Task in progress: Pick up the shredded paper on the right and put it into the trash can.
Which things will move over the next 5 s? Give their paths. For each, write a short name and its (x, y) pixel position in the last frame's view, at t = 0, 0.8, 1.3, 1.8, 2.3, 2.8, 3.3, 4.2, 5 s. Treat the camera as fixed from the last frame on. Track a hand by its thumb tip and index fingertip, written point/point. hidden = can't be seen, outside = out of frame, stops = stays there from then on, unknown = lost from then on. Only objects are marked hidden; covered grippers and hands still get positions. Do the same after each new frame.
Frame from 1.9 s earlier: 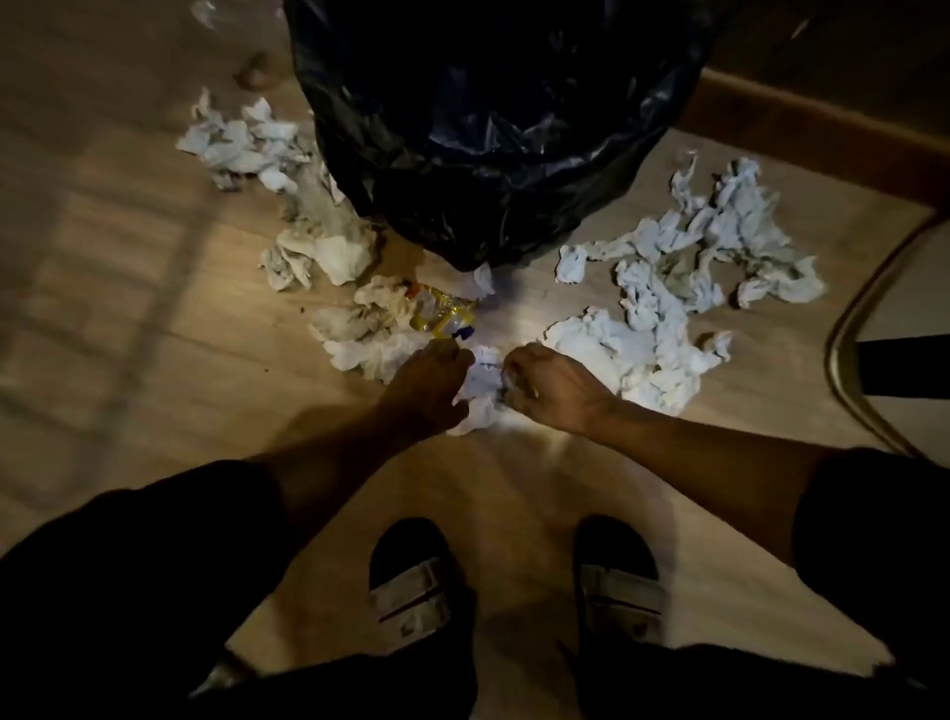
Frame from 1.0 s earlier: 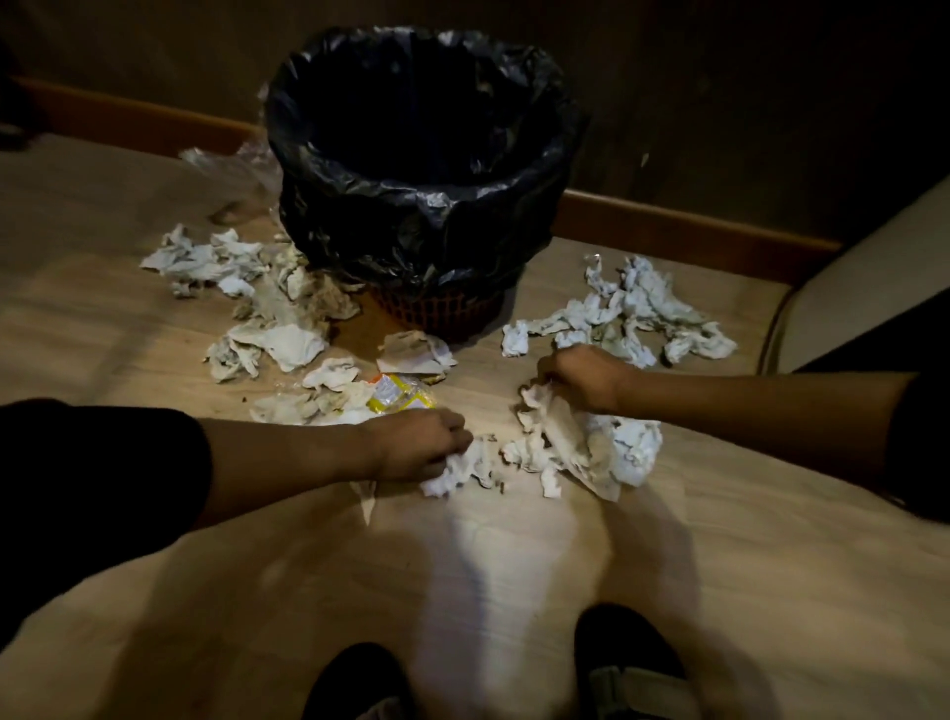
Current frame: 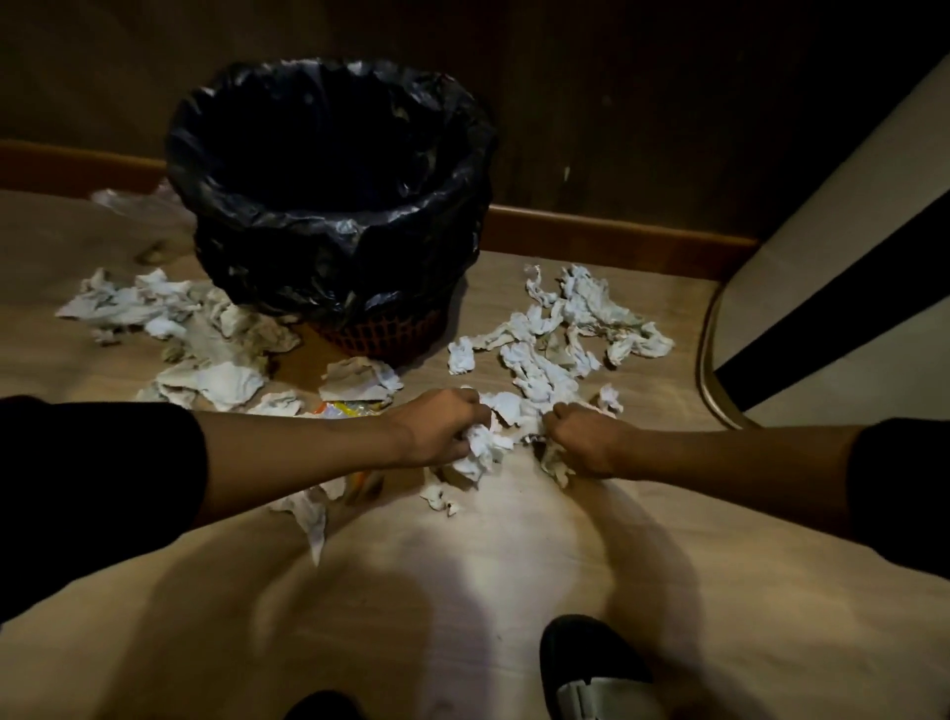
small crumpled white tissue bunch: (482, 442) (458, 105) (285, 68) hidden hidden hidden hidden hidden hidden
large crumpled white tissue: (558, 448) (557, 138) (386, 45) hidden hidden hidden hidden hidden hidden
pile of shredded white paper: (564, 334) (564, 334) (564, 334) (564, 334) (564, 334) (558, 363) (575, 365) (548, 378) (537, 379)
left hand: (469, 440)/(486, 423) (440, 113)/(446, 81) (268, 45)/(248, 22) (399, 103)/(411, 94) (528, 312)/(529, 296) (558, 332)/(558, 302) (574, 331)/(566, 320) (566, 389)/(532, 357) (514, 370)/(509, 352)
right hand: (562, 459)/(552, 431) (589, 73)/(575, 78) (413, 18)/(416, 27) (488, 67)/(476, 74) (619, 253)/(621, 248) (596, 317)/(599, 304) (643, 292)/(638, 295) (609, 403)/(615, 366) (601, 396)/(575, 388)

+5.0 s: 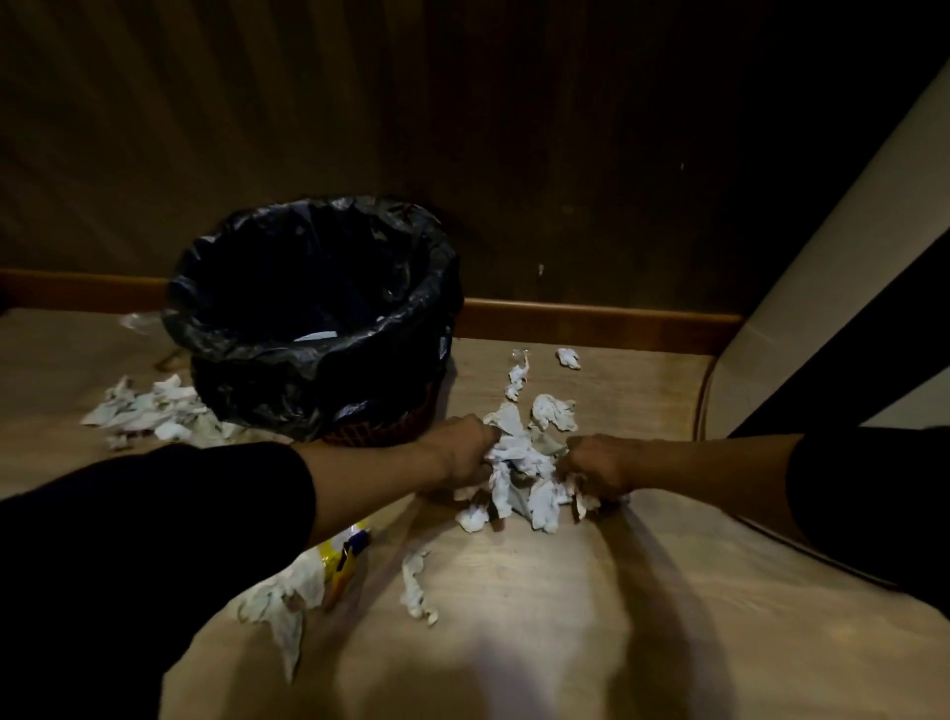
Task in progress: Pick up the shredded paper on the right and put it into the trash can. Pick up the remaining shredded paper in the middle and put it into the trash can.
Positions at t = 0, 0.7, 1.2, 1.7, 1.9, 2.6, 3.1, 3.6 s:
pile of shredded white paper: (522, 468) (500, 232) (336, 227) (336, 268) (336, 284) (336, 331) stops
left hand: (490, 465)/(487, 445) (452, 243)/(429, 239) (274, 233)/(242, 242) (288, 254)/(272, 229) (402, 277)/(406, 258) (480, 466)/(465, 417) (458, 458)/(456, 436) (481, 456)/(509, 416)
right hand: (585, 486)/(561, 477) (540, 242)/(539, 214) (355, 220)/(366, 195) (393, 237)/(386, 206) (483, 231)/(473, 216) (576, 376)/(578, 358) (545, 357)/(547, 355) (528, 397)/(518, 398)

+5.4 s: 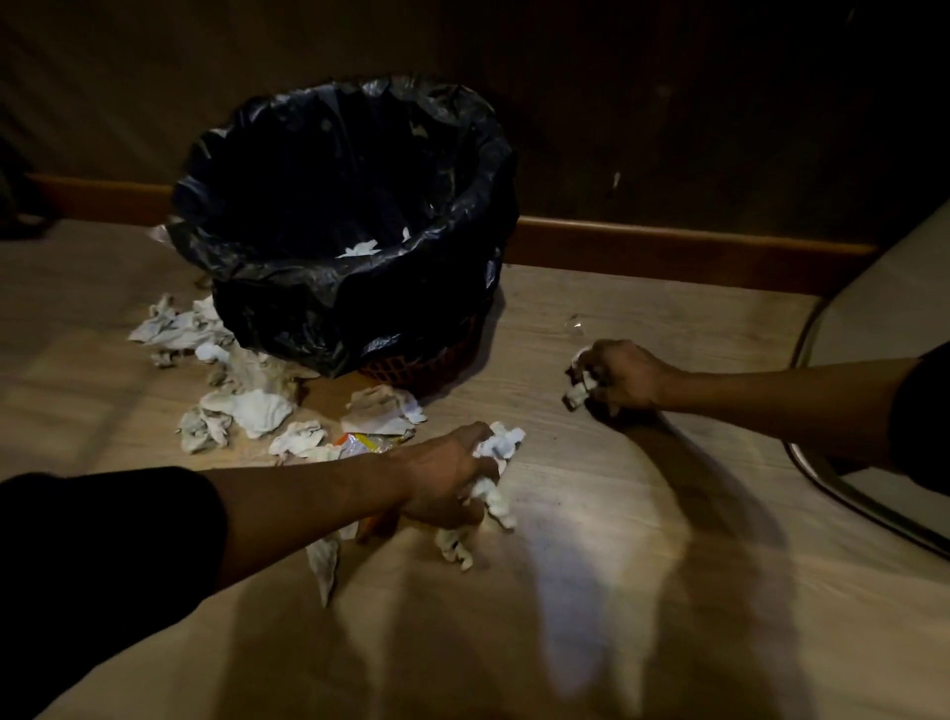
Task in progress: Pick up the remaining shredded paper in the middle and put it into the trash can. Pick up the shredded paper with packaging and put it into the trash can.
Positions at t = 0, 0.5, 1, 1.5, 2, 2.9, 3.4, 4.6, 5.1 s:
handful of white paper scraps: (494, 463) (493, 489) (491, 513) (549, 359) (360, 88) hidden hidden hidden hidden
wad of white and beige paper scraps: (580, 383) (564, 319) (598, 380) (639, 266) (474, 115) hidden hidden hidden hidden
white tissue bunch with pointed tail: (319, 527) (319, 527) (319, 527) (319, 527) (319, 527) (319, 527) (319, 527) (284, 485) (246, 463)
yellow snack wrapper with paper: (361, 444) (361, 444) (361, 444) (361, 444) (361, 444) (361, 444) (361, 444) (355, 476) (348, 472)
right hand: (590, 395)/(580, 379) (570, 344)/(564, 304) (596, 393)/(592, 379) (627, 262)/(622, 258) (473, 101)/(469, 89) (368, 181)/(336, 168) (339, 455)/(332, 449) (365, 459)/(374, 439) (373, 457)/(363, 432)

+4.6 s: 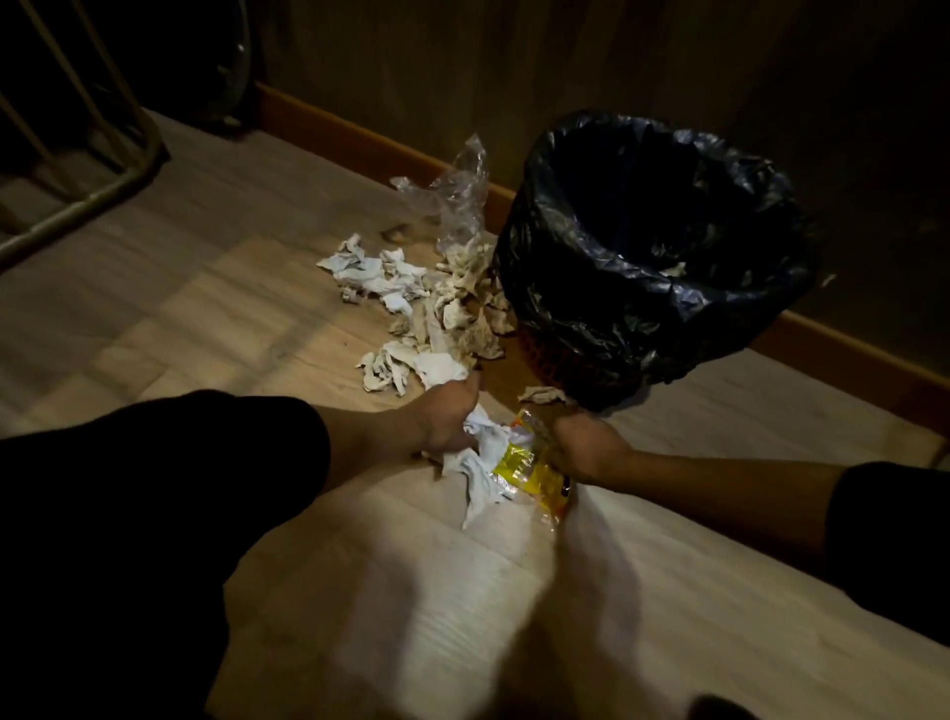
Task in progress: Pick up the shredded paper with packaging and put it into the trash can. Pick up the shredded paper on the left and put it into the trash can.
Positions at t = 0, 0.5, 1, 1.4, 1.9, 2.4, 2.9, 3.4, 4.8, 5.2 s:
white tissue bunch with pointed tail: (478, 453) (433, 419) (411, 387) (390, 395) (391, 415) (369, 384) (448, 200) (664, 126) hidden hidden
yellow snack wrapper with paper: (533, 465) (512, 458) (479, 432) (442, 368) (447, 395) (447, 397) (513, 201) (706, 151) (678, 250) (678, 250)
left hand: (473, 438)/(472, 382) (425, 424)/(426, 387) (403, 388)/(391, 365) (376, 408)/(370, 366) (398, 433)/(394, 386) (383, 380)/(360, 342) (478, 213)/(451, 168) (689, 121)/(648, 65) (375, 327)/(369, 331) (399, 354)/(394, 343)
right hand: (547, 453)/(548, 436) (539, 452)/(527, 425) (487, 406)/(490, 402) (458, 346)/(452, 300) (472, 395)/(466, 374) (483, 385)/(486, 374) (568, 178)/(563, 171) (751, 141)/(757, 140) (463, 348)/(472, 343) (429, 291)/(437, 287)

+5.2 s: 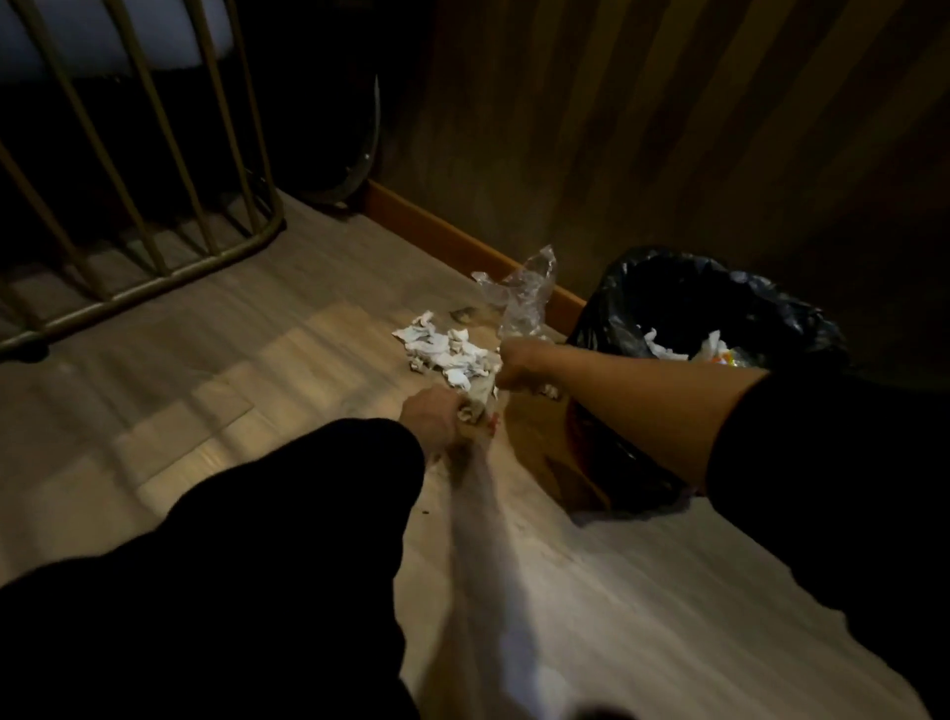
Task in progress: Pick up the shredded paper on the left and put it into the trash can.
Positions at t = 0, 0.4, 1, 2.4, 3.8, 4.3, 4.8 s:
clump of torn white paper: (444, 353) (444, 353) (451, 357) (419, 408) (445, 434) (365, 428) (355, 448)
stained beige tissue bunch: (490, 386) (484, 379) (486, 395) (459, 406) (469, 431) (447, 437) (446, 419)
clear plastic packaging: (522, 294) (522, 294) (524, 303) (449, 346) stops
left hand: (459, 428)/(455, 416) (411, 381)/(406, 366) (442, 367)/(431, 336) (440, 424)/(436, 379) (441, 449)/(447, 422) (362, 421)/(364, 410) (351, 447)/(349, 424)
right hand: (499, 378)/(506, 375) (491, 362)/(513, 342) (498, 340)/(515, 335) (521, 380)/(541, 373) (466, 459)/(468, 423) (472, 449)/(475, 440) (487, 409)/(483, 404)

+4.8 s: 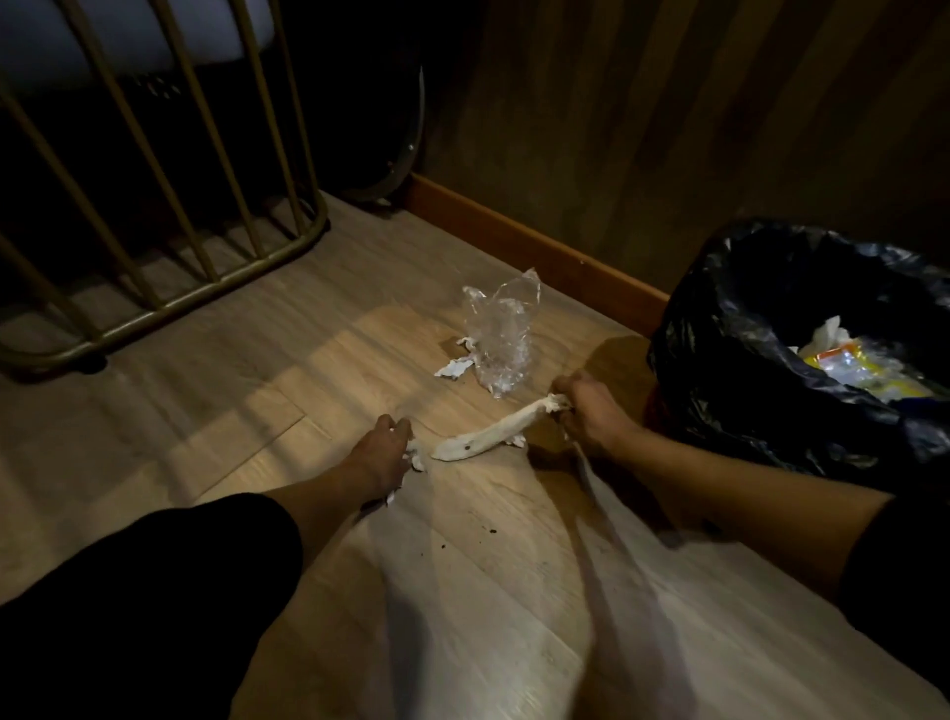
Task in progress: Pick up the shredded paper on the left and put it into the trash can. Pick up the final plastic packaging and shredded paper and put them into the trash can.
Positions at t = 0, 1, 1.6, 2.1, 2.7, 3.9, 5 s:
clump of torn white paper: (410, 456) (505, 307) (783, 231) (810, 366) stops
stained beige tissue bunch: (512, 425) (618, 280) (926, 240) (897, 240) (815, 357) stops
clear plastic packaging: (502, 333) (502, 333) (502, 333) (502, 333) (502, 333) (535, 380) (524, 397)
small white paper scraps: (456, 365) (456, 365) (456, 365) (456, 365) (456, 365) (471, 352) (465, 405)
left hand: (409, 457)/(406, 431) (537, 318)/(524, 301) (942, 204)/(857, 181) (899, 210)/(876, 185) (506, 289)/(501, 295) (474, 370)/(459, 332) (472, 415)/(466, 405)
right hand: (559, 413)/(554, 408) (666, 291)/(641, 255) outside outside (669, 257)/(663, 249) (537, 388)/(537, 375) (529, 427)/(524, 405)

